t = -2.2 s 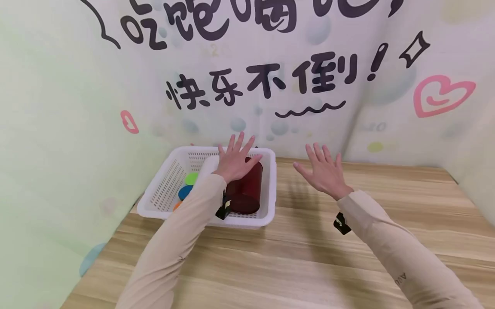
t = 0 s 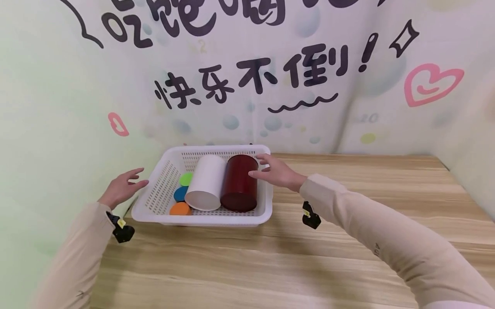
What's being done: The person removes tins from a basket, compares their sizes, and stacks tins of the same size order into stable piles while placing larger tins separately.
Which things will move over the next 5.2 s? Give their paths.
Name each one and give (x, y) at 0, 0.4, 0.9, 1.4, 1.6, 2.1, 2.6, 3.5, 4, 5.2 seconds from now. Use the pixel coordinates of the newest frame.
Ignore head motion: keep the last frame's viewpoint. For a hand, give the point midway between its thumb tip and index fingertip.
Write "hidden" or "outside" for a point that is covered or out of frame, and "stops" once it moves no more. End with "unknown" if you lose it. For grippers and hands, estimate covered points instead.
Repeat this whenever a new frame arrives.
large dark red tin: (240, 183) (240, 183) (240, 183) (240, 183) (240, 183) (240, 183) (235, 182) (235, 182) (234, 179) (237, 165)
right hand: (252, 164) (245, 160) (245, 156) (241, 154) (242, 153) (239, 158) (239, 165) (235, 171) (235, 168) (236, 150)

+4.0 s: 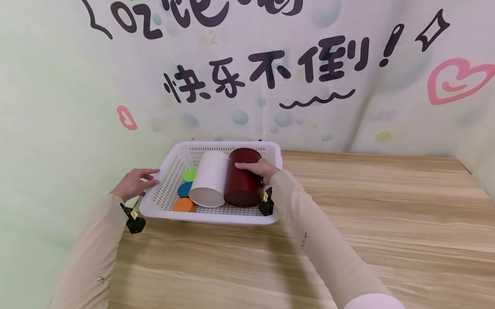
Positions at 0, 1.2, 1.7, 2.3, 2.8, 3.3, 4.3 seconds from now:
large dark red tin: (244, 178) (249, 164) (282, 156) (339, 149) (370, 163) (381, 171) (385, 172)
right hand: (245, 165) (246, 147) (281, 138) (344, 131) (373, 148) (382, 156) (392, 169)

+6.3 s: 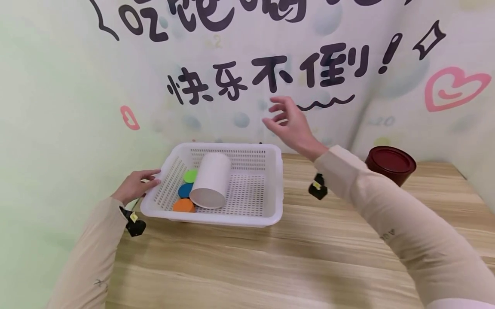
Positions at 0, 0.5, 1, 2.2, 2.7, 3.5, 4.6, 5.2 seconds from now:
large white tin: (211, 180) (211, 180) (211, 180) (222, 180) (225, 180) (230, 182) (227, 162) (267, 160)
right hand: (266, 110) (231, 123) (226, 149) (223, 167) (224, 161) (230, 166) (231, 143) (275, 137)

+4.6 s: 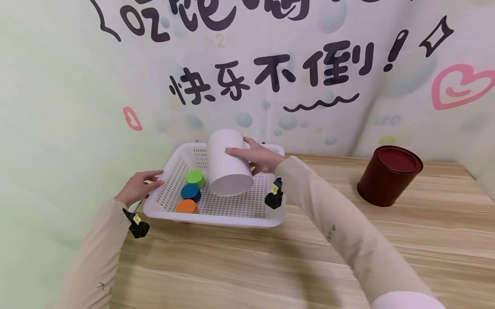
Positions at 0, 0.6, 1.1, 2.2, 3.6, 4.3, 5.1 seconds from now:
large white tin: (230, 162) (270, 160) (333, 161) (407, 210) (414, 211) (413, 207) (413, 207)
right hand: (233, 143) (278, 138) (350, 143) (420, 209) (425, 217) (431, 213) (419, 175)

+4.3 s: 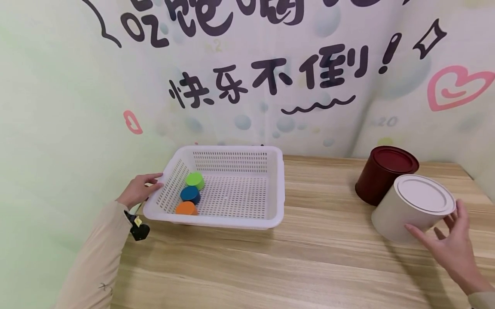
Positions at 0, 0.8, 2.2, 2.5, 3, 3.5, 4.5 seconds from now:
right hand: (428, 213) (412, 175) (215, 130) (202, 129) (194, 136) (191, 163) (196, 178)

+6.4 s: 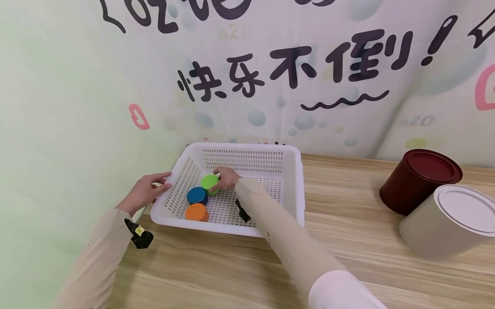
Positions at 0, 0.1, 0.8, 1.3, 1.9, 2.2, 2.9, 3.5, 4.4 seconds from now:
small green tin: (210, 184) (210, 184) (213, 178) (218, 156) (258, 150) (293, 159) (334, 198) (335, 210) (336, 211)
right hand: (211, 181) (210, 181) (211, 176) (215, 154) (257, 148) (291, 156) (332, 195) (333, 206) (328, 160)

